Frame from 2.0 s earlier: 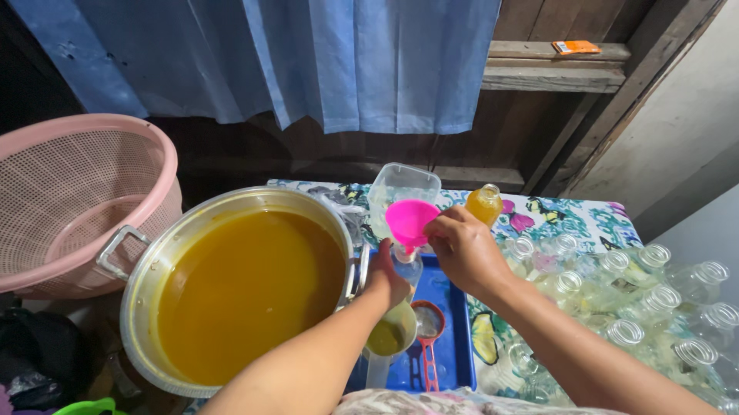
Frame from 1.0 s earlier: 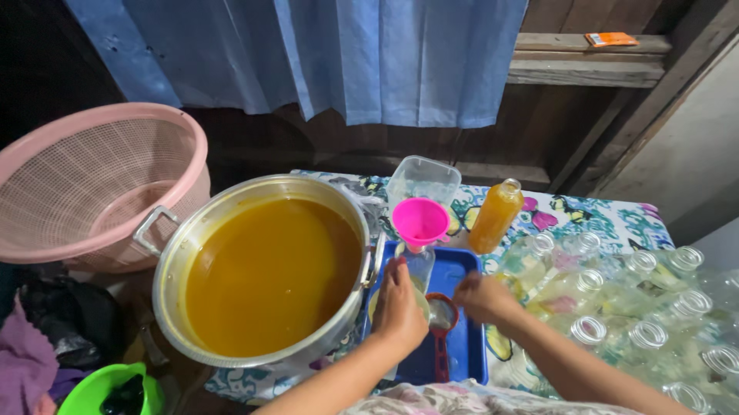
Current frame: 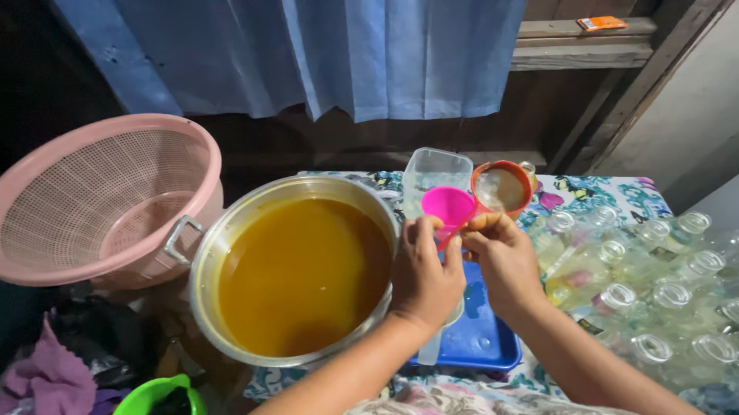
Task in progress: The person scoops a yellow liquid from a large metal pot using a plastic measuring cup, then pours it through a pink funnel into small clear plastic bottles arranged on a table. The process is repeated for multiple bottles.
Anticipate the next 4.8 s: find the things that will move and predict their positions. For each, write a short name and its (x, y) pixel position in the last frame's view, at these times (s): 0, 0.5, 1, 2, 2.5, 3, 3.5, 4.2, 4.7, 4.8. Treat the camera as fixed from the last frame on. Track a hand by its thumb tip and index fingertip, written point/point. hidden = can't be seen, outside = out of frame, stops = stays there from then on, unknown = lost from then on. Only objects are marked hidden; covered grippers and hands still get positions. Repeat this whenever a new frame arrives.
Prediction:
small red strainer: (499, 191) (441, 207) (437, 210) (438, 221) stops
translucent plastic measuring cup: (450, 314) (450, 314) (450, 314) (450, 314) (394, 209) (378, 145) (357, 165) (377, 181) (399, 182) (402, 183)
left hand: (455, 242)/(439, 234) (417, 226)/(414, 240) (398, 215)/(398, 244) (376, 289)/(379, 297) (350, 263)/(355, 278) (381, 189)/(373, 180) (354, 174)/(345, 167) (388, 171)/(385, 157) (408, 179)/(410, 157) (410, 184)/(412, 162)
right hand: (468, 236)/(470, 225) (430, 237)/(433, 230) (449, 293)/(469, 280) (480, 285)/(475, 281) (455, 194)/(450, 190) (418, 159)/(425, 151) (485, 225)/(482, 225) (460, 238)/(458, 235) (463, 237)/(466, 231) (463, 237)/(466, 231)

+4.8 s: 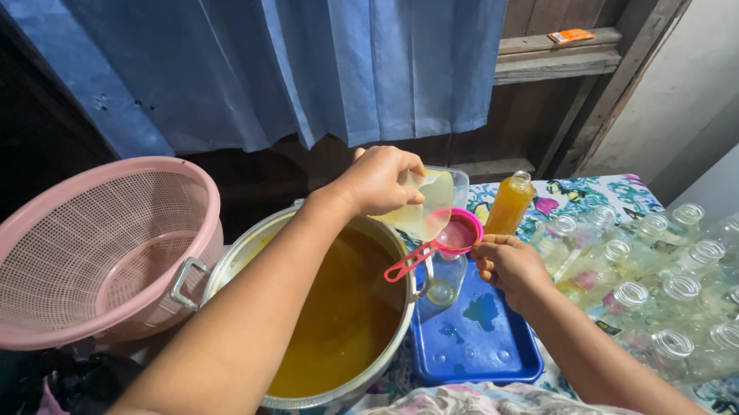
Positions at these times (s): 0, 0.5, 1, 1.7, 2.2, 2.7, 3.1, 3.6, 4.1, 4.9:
translucent plastic measuring cup: (418, 204) (436, 204) (445, 207) (409, 187) (293, 254) (285, 264) (319, 278) (321, 267) (338, 232) (395, 197)
left hand: (421, 202)/(419, 180) (433, 206)/(439, 184) (440, 211)/(451, 191) (407, 184)/(391, 171) (289, 240)/(275, 248) (319, 274)/(316, 270) (321, 267)/(310, 272) (295, 251)/(290, 265) (311, 211)/(305, 225) (387, 161)/(372, 171)

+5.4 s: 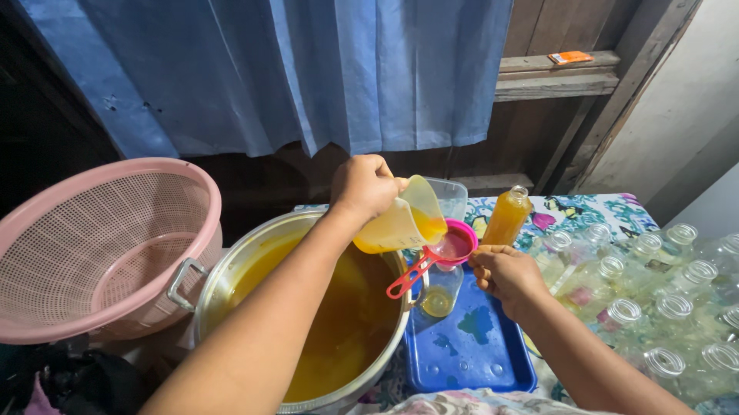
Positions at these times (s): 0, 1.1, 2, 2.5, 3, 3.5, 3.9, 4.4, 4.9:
translucent plastic measuring cup: (402, 218) (404, 222) (404, 222) (403, 222) (406, 223) (409, 224) (414, 224) (417, 225) (421, 225)
left hand: (407, 183)/(388, 188) (410, 189)/(393, 191) (413, 189)/(396, 191) (416, 188)/(397, 191) (419, 189)/(400, 192) (422, 192)/(404, 193) (424, 193)/(407, 194) (426, 194)/(411, 195) (432, 195)/(421, 196)

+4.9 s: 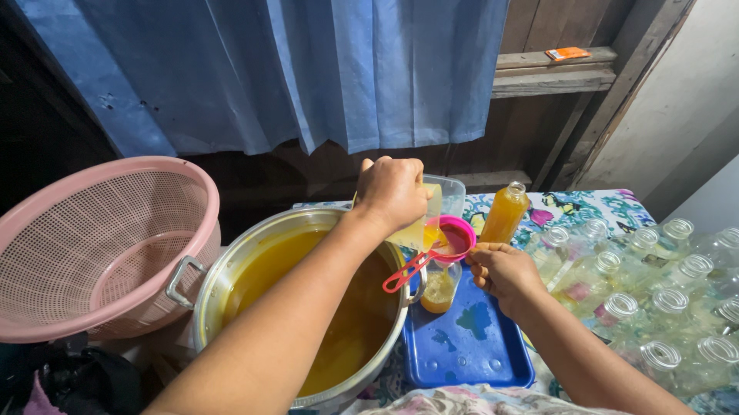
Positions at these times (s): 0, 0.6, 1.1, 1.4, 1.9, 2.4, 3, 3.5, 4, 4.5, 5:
translucent plastic measuring cup: (418, 220) (423, 217) (424, 210) (420, 201) (431, 210) (316, 237) (289, 259) (322, 271) (336, 252) (380, 214) (400, 214)
left hand: (428, 190)/(417, 192) (438, 194)/(428, 191) (443, 201)/(434, 197) (450, 204)/(446, 200) (428, 188)/(413, 189) (304, 224)/(292, 234) (319, 275)/(315, 272) (310, 259)/(300, 270) (315, 229)/(306, 244) (370, 179)/(354, 189) (405, 178)/(386, 184)

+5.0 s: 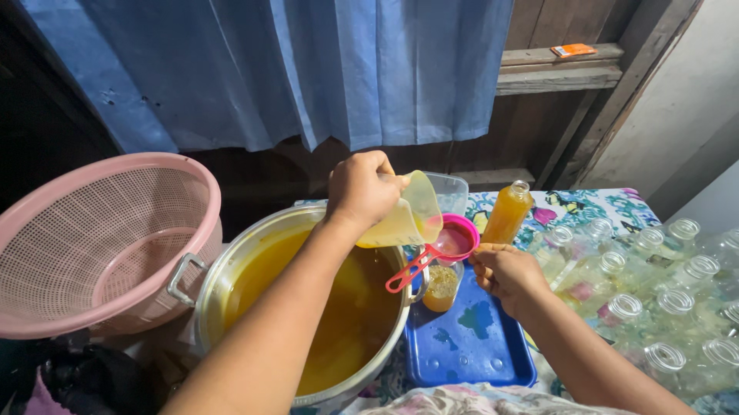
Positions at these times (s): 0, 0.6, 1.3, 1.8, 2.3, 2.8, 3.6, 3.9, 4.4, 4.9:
translucent plastic measuring cup: (403, 213) (414, 216) (417, 217) (419, 216) (424, 216) (427, 215) (425, 203) (439, 212) (354, 229) (268, 268)
left hand: (409, 177)/(388, 182) (423, 184)/(406, 187) (423, 185)/(409, 187) (426, 186)/(411, 188) (432, 191)/(419, 191) (438, 193)/(426, 193) (455, 201)/(451, 194) (451, 200)/(444, 198) (337, 202)/(325, 214) (304, 268)/(301, 261)

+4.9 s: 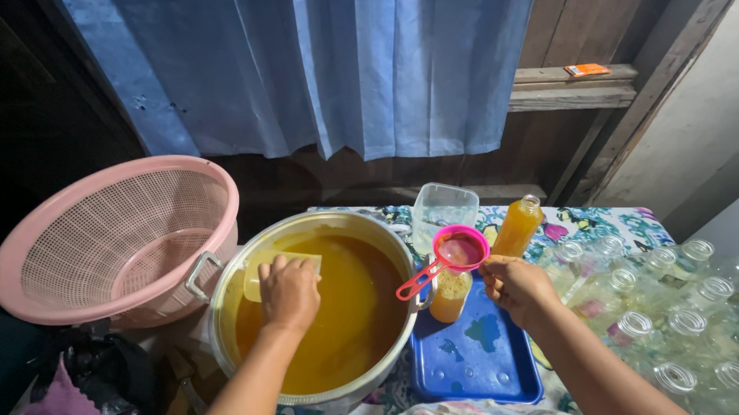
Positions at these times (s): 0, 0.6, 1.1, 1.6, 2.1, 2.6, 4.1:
translucent plastic measuring cup: (282, 272) (333, 291) (363, 242) (386, 215) (398, 226) (410, 227) (426, 227)
left hand: (316, 274)/(313, 267) (323, 264)/(310, 278) (347, 212)/(337, 226) (368, 180)/(357, 193) (395, 193)/(380, 201) (420, 195)/(402, 195) (447, 198)/(430, 195)

